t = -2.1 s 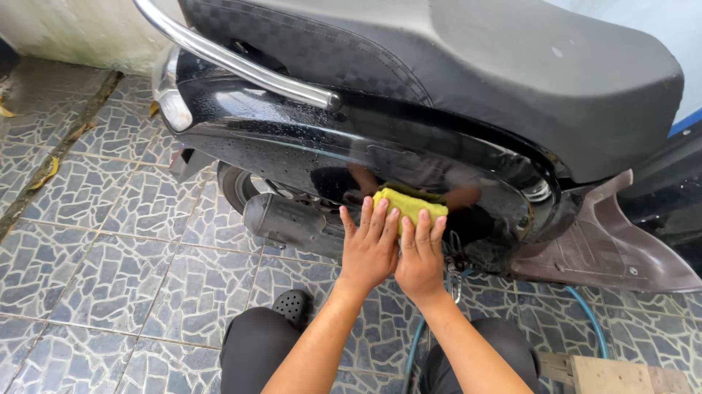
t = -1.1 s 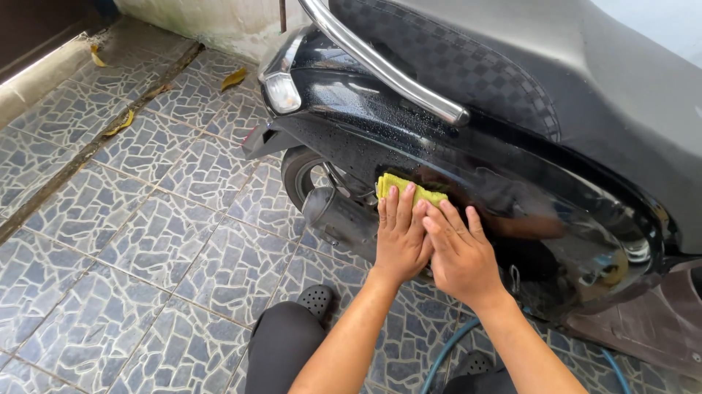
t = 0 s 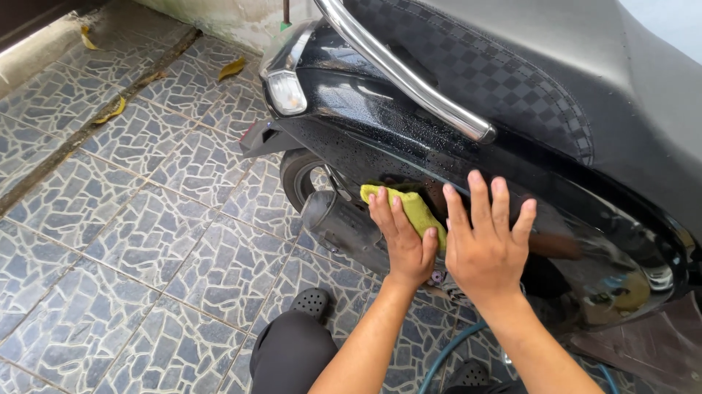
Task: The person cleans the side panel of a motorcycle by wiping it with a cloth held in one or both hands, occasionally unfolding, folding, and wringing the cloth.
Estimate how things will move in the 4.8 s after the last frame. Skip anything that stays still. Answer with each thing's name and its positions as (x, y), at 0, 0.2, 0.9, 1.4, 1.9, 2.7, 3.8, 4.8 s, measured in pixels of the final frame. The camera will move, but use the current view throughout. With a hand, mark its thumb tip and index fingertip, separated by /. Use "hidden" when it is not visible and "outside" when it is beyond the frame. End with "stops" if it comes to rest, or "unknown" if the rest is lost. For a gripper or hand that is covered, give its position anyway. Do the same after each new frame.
yellow-green cloth: (406, 212) (392, 198) (404, 209) (414, 214) (385, 187) (415, 156) (395, 157) (452, 171)
left hand: (436, 226)/(396, 195) (416, 209)/(372, 178) (431, 220)/(388, 192) (442, 226)/(401, 199) (398, 191)/(354, 167) (455, 188)/(443, 139) (436, 185)/(421, 141) (483, 210)/(491, 171)
right hand: (453, 215)/(447, 179) (452, 204)/(452, 165) (452, 201)/(455, 160) (456, 197)/(460, 159) (454, 197)/(459, 159) (463, 197)/(460, 160) (469, 197)/(472, 161) (503, 191)/(510, 150)

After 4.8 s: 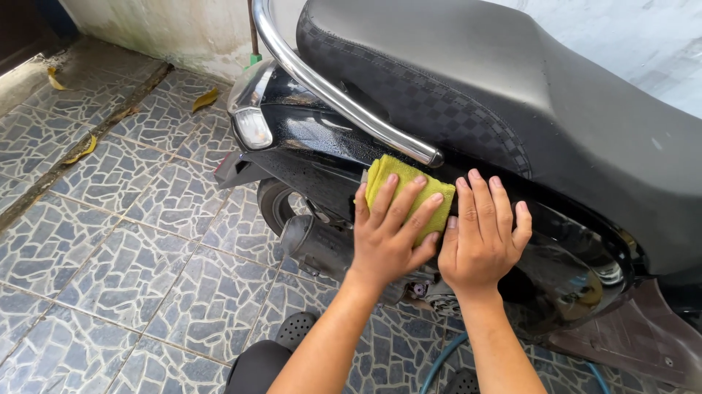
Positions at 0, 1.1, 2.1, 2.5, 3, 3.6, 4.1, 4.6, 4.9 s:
yellow-green cloth: (409, 197) (359, 160) (430, 195) (399, 178) (400, 199) (400, 199) (398, 186) (400, 184) (392, 203)
left hand: (441, 231)/(443, 195) (396, 179)/(370, 137) (457, 226)/(439, 173) (421, 210)/(399, 151) (440, 231)/(432, 192) (434, 229)/(425, 191) (438, 216)/(423, 173) (434, 212)/(427, 166) (420, 232)/(411, 193)
right hand: (455, 213)/(457, 175) (458, 213)/(461, 176) (458, 222)/(470, 179) (456, 216)/(468, 176) (452, 214)/(464, 177) (454, 214)/(465, 177) (448, 215)/(456, 176) (444, 215)/(453, 176) (434, 224)/(432, 188)

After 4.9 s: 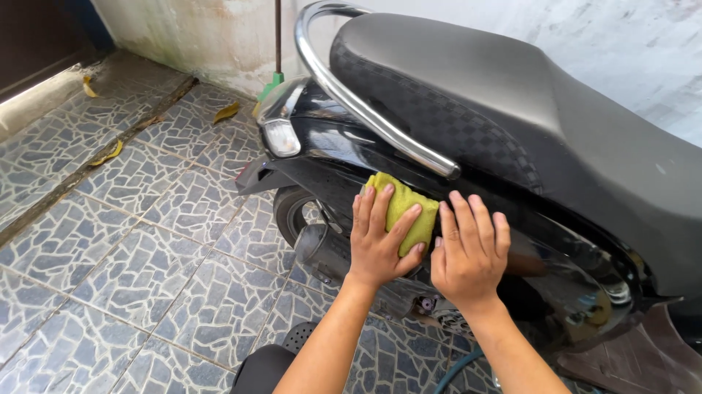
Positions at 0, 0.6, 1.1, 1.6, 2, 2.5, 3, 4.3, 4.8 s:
yellow-green cloth: (403, 212) (351, 214) (342, 201) (338, 196) (331, 203) (299, 183) (293, 178) (301, 183) (310, 198)
left hand: (429, 241)/(421, 204) (384, 227)/(349, 198) (373, 210)/(333, 182) (366, 206)/(326, 175) (366, 215)/(329, 187) (325, 189)/(287, 166) (311, 179)/(278, 154) (320, 188)/(286, 164) (336, 207)/(304, 183)
right hand: (442, 233)/(441, 199) (382, 205)/(377, 170) (382, 204)/(375, 169) (382, 204)/(374, 169) (356, 203)/(330, 170) (324, 193)/(322, 159) (338, 188)/(321, 159) stops

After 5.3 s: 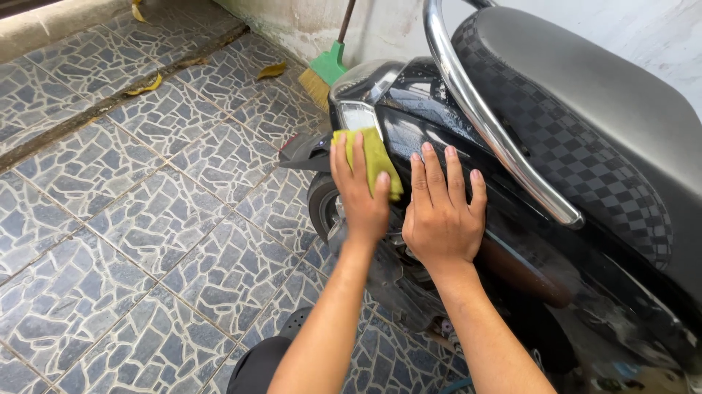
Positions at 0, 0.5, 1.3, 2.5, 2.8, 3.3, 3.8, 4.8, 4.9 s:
yellow-green cloth: (366, 162) (366, 158) (343, 138) (342, 131) (346, 144) (354, 151) (399, 152) (425, 172) (422, 173)
left hand: (385, 172)/(359, 133) (383, 168)/(365, 127) (356, 146)/(341, 106) (351, 148)/(347, 105) (367, 165)/(350, 121) (384, 170)/(361, 126) (431, 182)/(419, 125) (413, 203)/(420, 154) (409, 199)/(410, 154)
right hand: (420, 188)/(414, 152) (398, 167)/(391, 130) (379, 171)/(374, 132) (370, 171)/(367, 124) (371, 169)/(363, 125) (384, 177)/(372, 134) (433, 218)/(446, 169) (427, 223)/(429, 174) (427, 208)/(427, 164)

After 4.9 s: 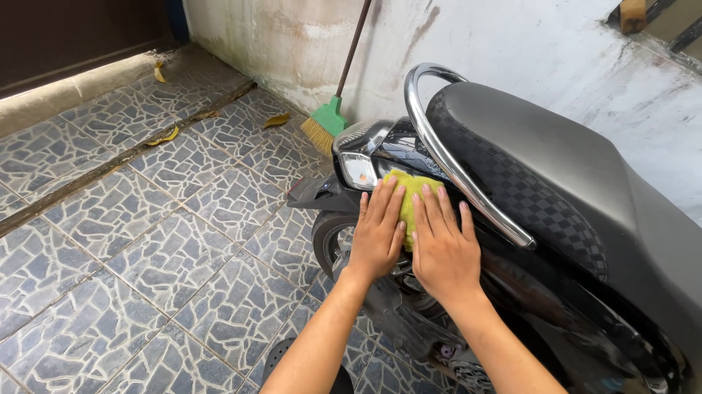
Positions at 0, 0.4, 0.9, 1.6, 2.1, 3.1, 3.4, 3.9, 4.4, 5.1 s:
yellow-green cloth: (412, 201) (418, 197) (425, 191) (460, 305) (420, 322) (417, 328) (418, 333) (399, 321) (397, 323) (393, 326)
left hand: (402, 223)/(403, 186) (420, 224)/(413, 184) (433, 218)/(426, 178) (447, 313)/(445, 271) (408, 324)/(401, 292) (423, 370)/(424, 310) (402, 341)/(406, 333) (372, 294)/(364, 290) (365, 307)/(364, 300) (356, 307)/(353, 292)
right hand: (417, 230)/(416, 194) (429, 230)/(428, 193) (443, 224)/(442, 185) (468, 334)/(486, 294) (442, 351)/(451, 309) (425, 325)/(407, 317) (427, 329)/(411, 315) (434, 341)/(428, 323) (437, 317)/(427, 317) (423, 350)/(432, 304)

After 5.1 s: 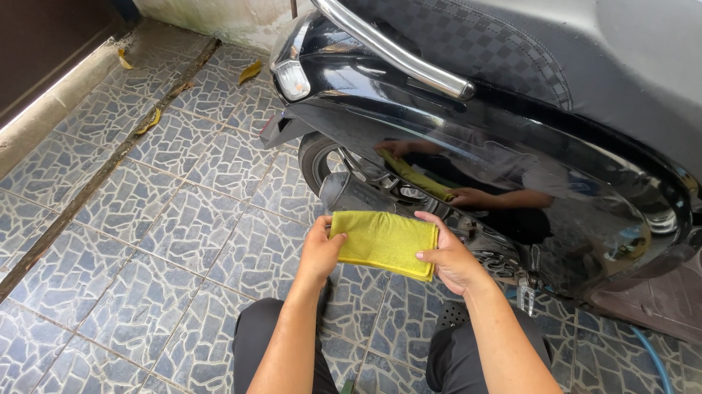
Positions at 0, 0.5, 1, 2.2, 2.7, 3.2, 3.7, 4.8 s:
yellow-green cloth: (384, 243) (393, 231) (383, 230) (397, 245) (399, 254) (393, 286) (405, 293) (400, 285)
left hand: (342, 234)/(339, 220) (388, 247)/(377, 233) (395, 253)/(382, 235) (379, 247)/(378, 228) (379, 251)/(378, 237) (385, 303)/(388, 265) (384, 289)/(397, 277) (387, 266)/(392, 267)
right hand: (416, 258)/(420, 213) (396, 252)/(405, 216) (393, 261)/(395, 214) (408, 249)/(406, 228) (415, 247)/(407, 238) (418, 290)/(398, 294) (426, 247)/(401, 232) (393, 303)/(395, 291)

